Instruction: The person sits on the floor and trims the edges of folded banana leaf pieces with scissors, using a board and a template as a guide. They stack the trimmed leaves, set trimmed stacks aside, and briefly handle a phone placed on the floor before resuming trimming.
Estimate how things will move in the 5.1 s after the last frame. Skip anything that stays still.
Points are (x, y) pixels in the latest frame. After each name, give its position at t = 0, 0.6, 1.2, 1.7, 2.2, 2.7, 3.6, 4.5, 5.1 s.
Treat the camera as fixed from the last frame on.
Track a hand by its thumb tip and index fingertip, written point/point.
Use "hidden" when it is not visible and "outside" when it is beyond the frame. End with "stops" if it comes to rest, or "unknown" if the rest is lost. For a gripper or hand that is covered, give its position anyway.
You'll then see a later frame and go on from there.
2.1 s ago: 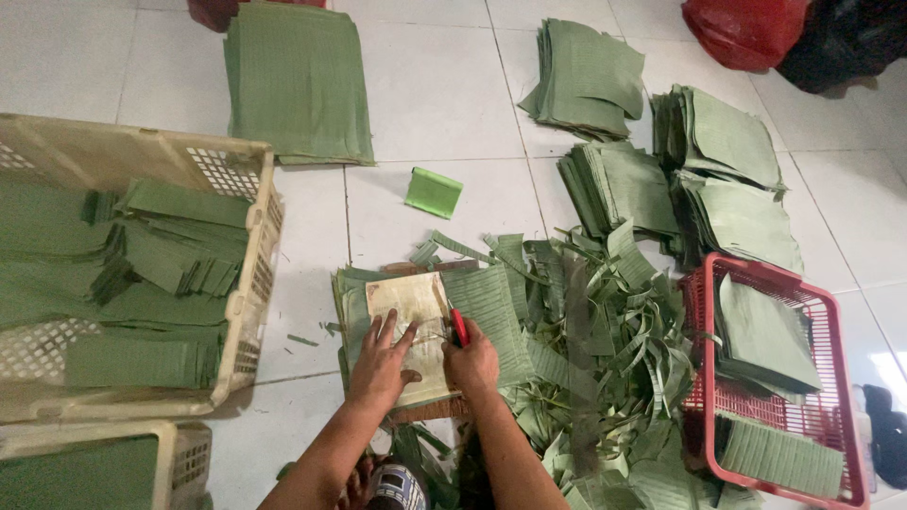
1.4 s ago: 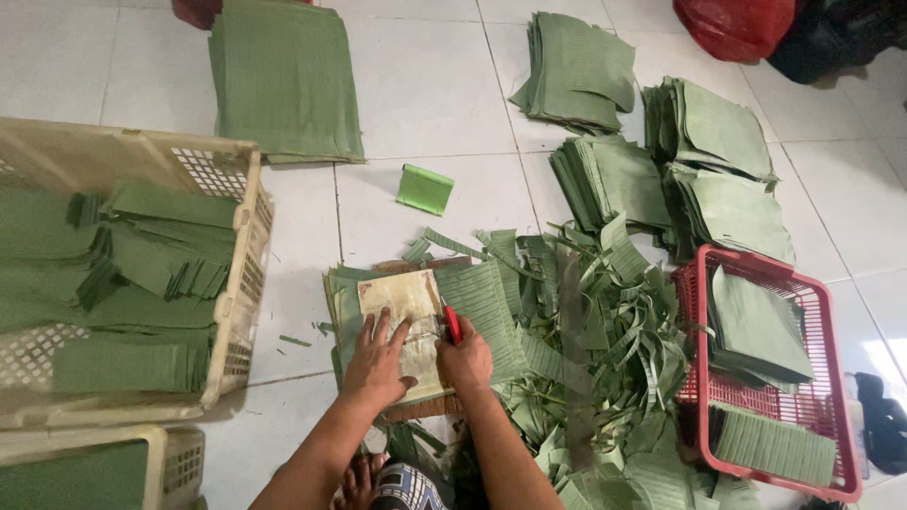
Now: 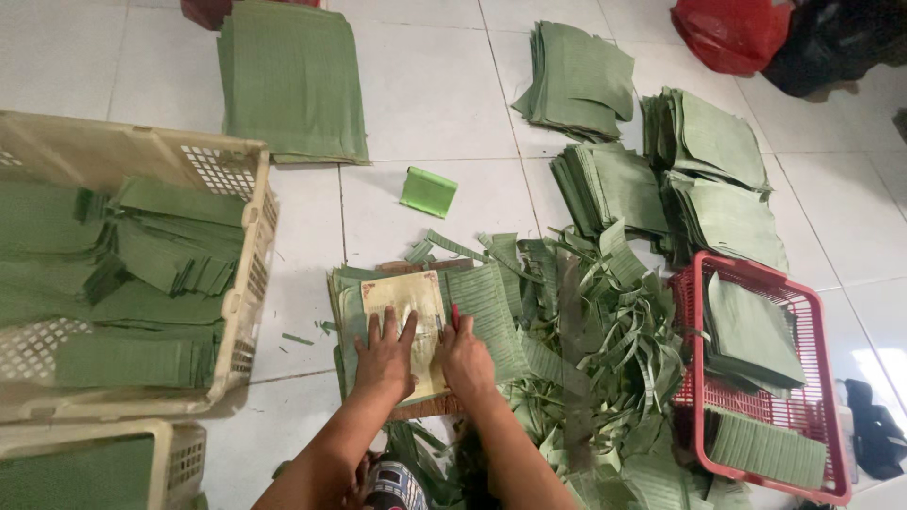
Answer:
red-handled cutter knife: (455, 316) (445, 313) (444, 313) (453, 350) (460, 388) (466, 430) (444, 309) (461, 425) (446, 311)
right hand: (444, 330)/(454, 326) (438, 325)/(454, 325) (437, 325)/(451, 319) (445, 364)/(461, 360) (451, 404)/(467, 404) (461, 451)/(475, 448) (437, 324)/(453, 322) (458, 448)/(472, 441) (428, 329)/(440, 327)

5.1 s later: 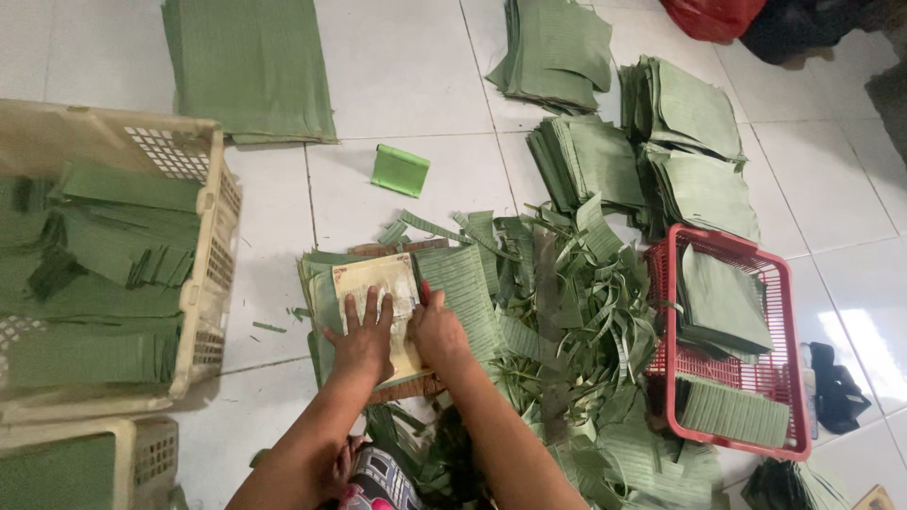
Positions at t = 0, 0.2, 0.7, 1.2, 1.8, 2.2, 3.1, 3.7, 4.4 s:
red-handled cutter knife: (425, 292) (420, 285) (436, 356) (438, 316) (428, 308) (460, 457) (441, 431) stops
cream template card: (381, 319) (379, 319) (381, 316) (380, 318) (381, 319) (383, 318) (382, 321) (382, 334) (382, 338)
wide stack of banana leaves: (387, 319) (385, 319) (387, 316) (386, 318) (384, 319) (370, 319) (368, 322) (364, 333) (364, 339)
narrow stack of banana leaves: hidden hidden (460, 304) (460, 304) (460, 304) (460, 304) (459, 296) (538, 175) (492, 207)
left hand: (385, 369)/(387, 296) (386, 372)/(387, 298) (384, 362)/(387, 294) (387, 370)/(388, 297) (389, 371)/(388, 298) (388, 367)/(387, 296) (389, 371)/(386, 297) (389, 381)/(384, 309) (376, 387)/(384, 317)
right hand: (408, 310)/(420, 308) (415, 299)/(433, 294) (429, 372)/(445, 369) (433, 336)/(449, 332) (416, 330)/(426, 326) (462, 404)/(474, 407) (467, 319)/(470, 320) (555, 198)/(554, 191) (507, 230)/(534, 243)

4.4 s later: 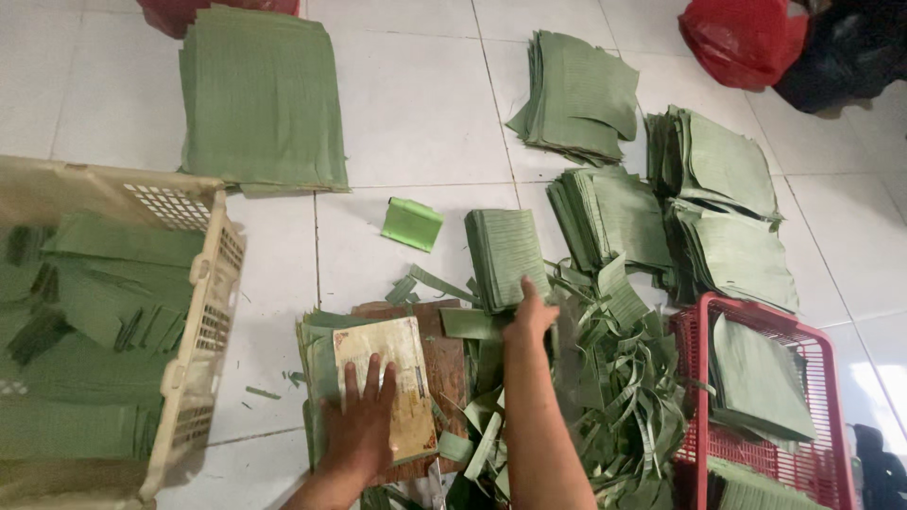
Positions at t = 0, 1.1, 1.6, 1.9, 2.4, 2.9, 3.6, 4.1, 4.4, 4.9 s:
cream template card: (384, 391) (392, 375) (390, 380) (390, 381) (393, 381) (399, 383) (411, 324) (391, 377) (371, 389) (394, 378)
wide stack of banana leaves: (366, 391) (373, 377) (364, 381) (364, 383) (368, 384) (374, 385) (425, 305) (401, 372) (381, 382) (377, 381)
left hand: (375, 445)/(388, 368) (385, 424)/(394, 358) (400, 404)/(400, 378) (412, 403)/(412, 400) (408, 421)/(404, 379) (407, 414)/(404, 363) (351, 373)/(383, 376) (361, 392)/(356, 387) (341, 402)/(336, 395) (337, 403)/(335, 395)
right hand: (522, 278)/(550, 291) (563, 450)/(553, 433) (343, 314)/(343, 296) (318, 315)/(325, 309) (333, 357)/(358, 337) (376, 357)/(370, 330) (468, 346)/(472, 330) (419, 410)/(419, 401) (402, 416)/(403, 421) (408, 380)/(437, 365)

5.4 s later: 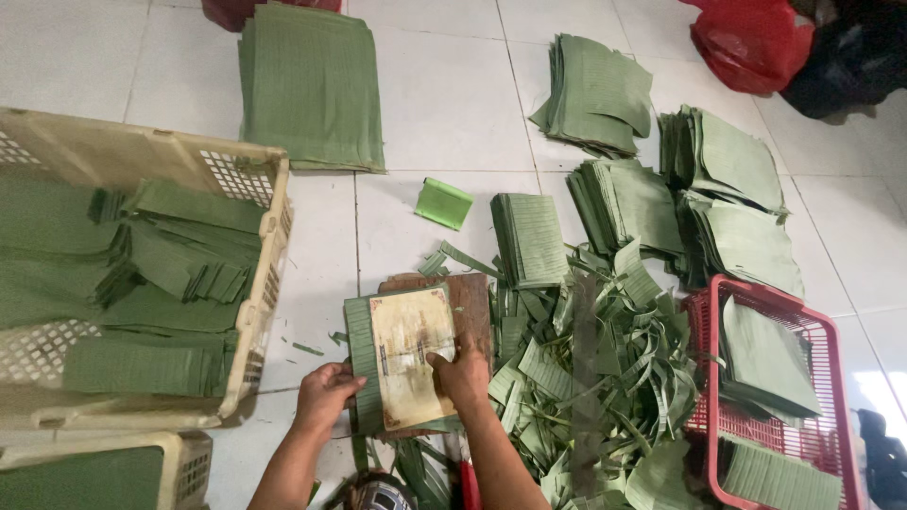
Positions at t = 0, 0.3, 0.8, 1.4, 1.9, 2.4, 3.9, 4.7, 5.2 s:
red-handled cutter knife: (468, 479) (468, 479) (468, 479) (468, 479) (508, 465) (465, 345) (463, 408) (481, 433) (449, 319)
left hand: (365, 376)/(359, 370) (362, 376)/(355, 370) (358, 369)/(345, 360) (404, 363)/(414, 329) (406, 368)/(415, 321) (405, 375)/(415, 318) (402, 383)/(414, 319) stops
right hand: (430, 358)/(454, 346) (427, 357)/(454, 347) (424, 356)/(451, 343) (456, 400)/(484, 399) (496, 461)/(494, 447) (450, 351)/(465, 340) (456, 429)/(470, 420) (468, 445)/(484, 432) (438, 326)/(458, 307)

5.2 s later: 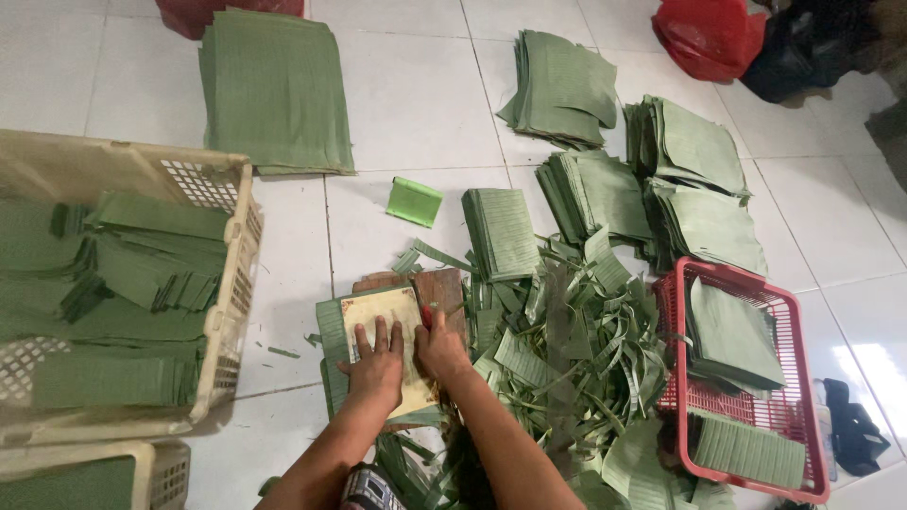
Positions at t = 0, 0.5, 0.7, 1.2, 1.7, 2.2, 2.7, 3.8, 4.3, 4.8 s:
red-handled cutter knife: (427, 316) (434, 350) (444, 392) (464, 426) (426, 313) (450, 427) (448, 398) (483, 377) (481, 405) (498, 332)
right hand: (418, 324)/(439, 305) (426, 358)/(448, 330) (439, 411)/(454, 400) (455, 438)/(466, 430) (417, 333)/(419, 324) (443, 439)/(456, 433) (442, 424)/(444, 412) (464, 385)/(472, 384) (465, 409)/(470, 410) (487, 327)/(492, 334)

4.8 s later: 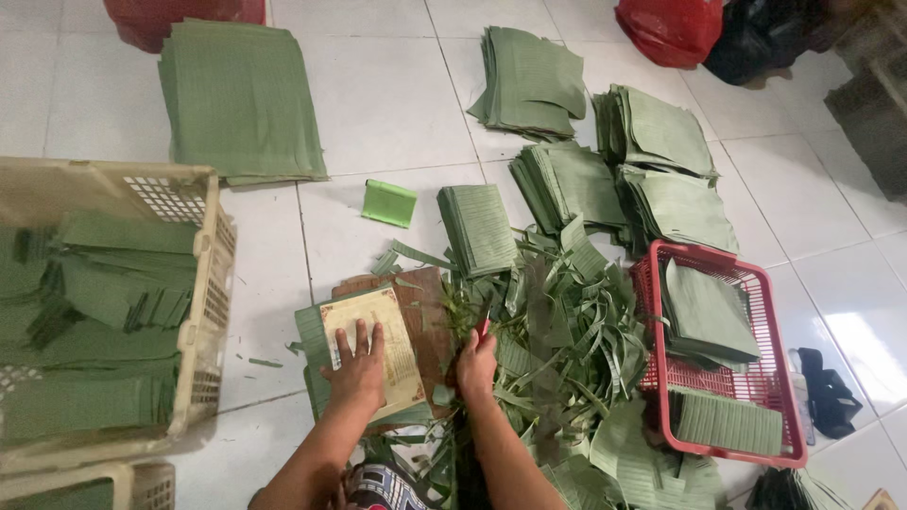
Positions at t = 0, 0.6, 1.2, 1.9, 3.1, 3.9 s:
red-handled cutter knife: (483, 327) (428, 440) (427, 424) (440, 443) (498, 366) (498, 366)
left hand: (367, 388)/(378, 322) (374, 386)/(375, 325) (372, 388)/(374, 324) (381, 390)/(377, 323) (354, 382)/(366, 343) (346, 362)/(329, 332)
right hand: (472, 323)/(478, 330) (414, 447)/(429, 442) (401, 453)/(411, 444) (427, 449)/(439, 443) (385, 385)/(396, 345) (366, 399)/(404, 344)

